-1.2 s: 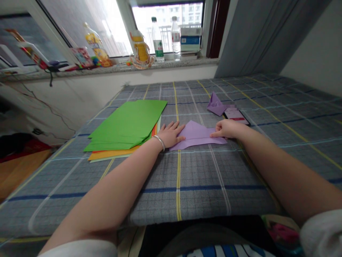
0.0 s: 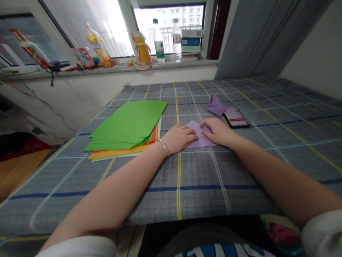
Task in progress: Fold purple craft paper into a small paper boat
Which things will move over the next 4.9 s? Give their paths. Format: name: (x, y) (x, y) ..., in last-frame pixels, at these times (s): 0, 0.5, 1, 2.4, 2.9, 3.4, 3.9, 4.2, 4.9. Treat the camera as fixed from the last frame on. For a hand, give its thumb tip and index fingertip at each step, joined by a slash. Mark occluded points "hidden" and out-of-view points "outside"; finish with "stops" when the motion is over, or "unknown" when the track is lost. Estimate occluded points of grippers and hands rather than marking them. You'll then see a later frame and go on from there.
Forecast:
light purple folded craft paper: (198, 136) (196, 136) (194, 136) (197, 136) (198, 137) (202, 135) (202, 125) (203, 115) (204, 118)
left hand: (194, 140)/(198, 139) (191, 141)/(192, 140) (177, 139)/(172, 143) (187, 137)/(183, 132) (187, 138)/(191, 131) (188, 136)/(194, 128) (202, 152)/(203, 127) (197, 146)/(203, 126) (190, 134)/(197, 126)
right hand: (204, 131)/(200, 128) (200, 133)/(193, 124) (201, 134)/(194, 124) (205, 130)/(204, 123) (204, 129)/(203, 125) (207, 125)/(207, 127) (206, 126)/(203, 121) (203, 130)/(199, 128) (198, 134)/(197, 133)

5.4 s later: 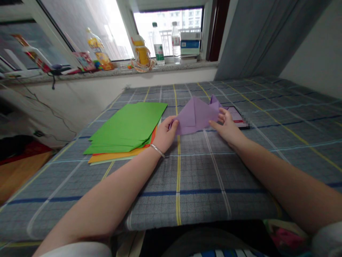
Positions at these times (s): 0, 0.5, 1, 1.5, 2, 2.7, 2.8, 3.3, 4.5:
light purple folded craft paper: (196, 116) (196, 131) (196, 136) (197, 137) (197, 138) (197, 139) (196, 139) (195, 133) (193, 132)
left hand: (177, 121)/(181, 119) (178, 128)/(178, 126) (181, 133)/(178, 125) (188, 139)/(191, 132) (188, 140)/(192, 133) (195, 152)/(197, 140) (194, 151)/(197, 142) (190, 140)/(186, 141) (184, 134)/(180, 134)
right hand: (209, 121)/(217, 108) (211, 124)/(211, 123) (211, 130)/(211, 129) (211, 131)/(208, 127) (212, 131)/(209, 127) (201, 152)/(196, 139) (202, 151)/(197, 141) (204, 139)/(204, 140) (201, 133)/(203, 132)

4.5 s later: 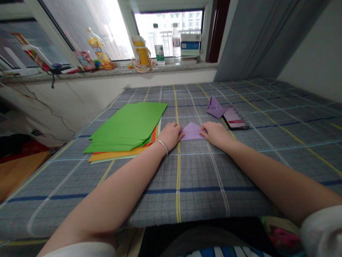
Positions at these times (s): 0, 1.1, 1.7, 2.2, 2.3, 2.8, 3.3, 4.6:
left hand: (184, 134)/(180, 134) (171, 138)/(168, 137) (196, 149)/(198, 137) (196, 152)/(200, 138) unknown
right hand: (201, 133)/(202, 132) (201, 132)/(202, 132) (202, 132)/(202, 131) (210, 130)/(208, 129) (213, 130)/(210, 128) (204, 138)/(200, 139) (206, 139)/(203, 142) (207, 133)/(205, 132)

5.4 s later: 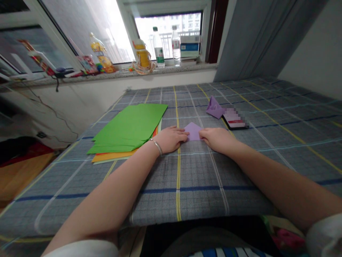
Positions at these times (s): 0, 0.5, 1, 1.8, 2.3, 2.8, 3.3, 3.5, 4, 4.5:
right hand: (203, 139)/(203, 140) (206, 138)/(203, 139) (204, 139)/(203, 139) (199, 134)/(199, 134) (197, 135)/(197, 136) (208, 131)/(205, 130) (213, 128)/(212, 127) (211, 125)/(209, 122) (196, 133)/(193, 129) (200, 131)/(194, 127)

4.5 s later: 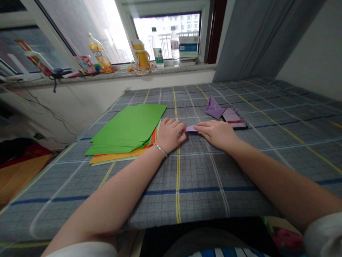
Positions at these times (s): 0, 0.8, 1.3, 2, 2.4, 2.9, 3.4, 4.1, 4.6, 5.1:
light purple folded craft paper: (191, 129) (194, 126) (192, 125) (198, 121) (194, 125) (198, 128) (200, 135) (197, 130) stops
left hand: (184, 131)/(184, 132) (177, 129)/(177, 130) (173, 121)/(177, 127) (178, 129)/(176, 121) (179, 130)/(182, 126) (188, 138)/(187, 134) (191, 144)/(188, 138) (183, 143)/(190, 132) (183, 147)/(188, 136) (184, 143)/(189, 134)
right hand: (199, 132)/(193, 128) (208, 126)/(203, 122) (207, 127)/(202, 123) (212, 126)/(212, 107) (215, 124)/(213, 123) (217, 124)/(213, 123) (214, 130)/(205, 133) (200, 146)/(194, 142) (196, 149)/(190, 146) (188, 146)/(190, 145)

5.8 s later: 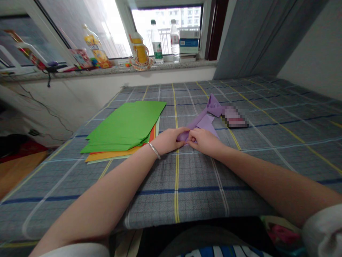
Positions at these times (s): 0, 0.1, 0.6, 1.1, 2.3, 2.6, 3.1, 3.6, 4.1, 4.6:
left hand: (184, 143)/(190, 131) (185, 143)/(190, 133) (184, 143)/(189, 143) (179, 145)/(186, 147) (182, 146)/(186, 148) (181, 147)/(183, 149) (186, 145)/(187, 144) (192, 142)/(194, 139) (187, 141)/(196, 132) (189, 145)/(197, 139)
right hand: (190, 141)/(191, 143) (190, 141)/(191, 143) (192, 141)/(191, 142) (191, 141)/(190, 142) (197, 146)/(192, 147) (201, 145)/(196, 148) (199, 146)/(196, 145) (199, 145)/(195, 143) (203, 136)/(200, 129) (209, 132)/(211, 129)

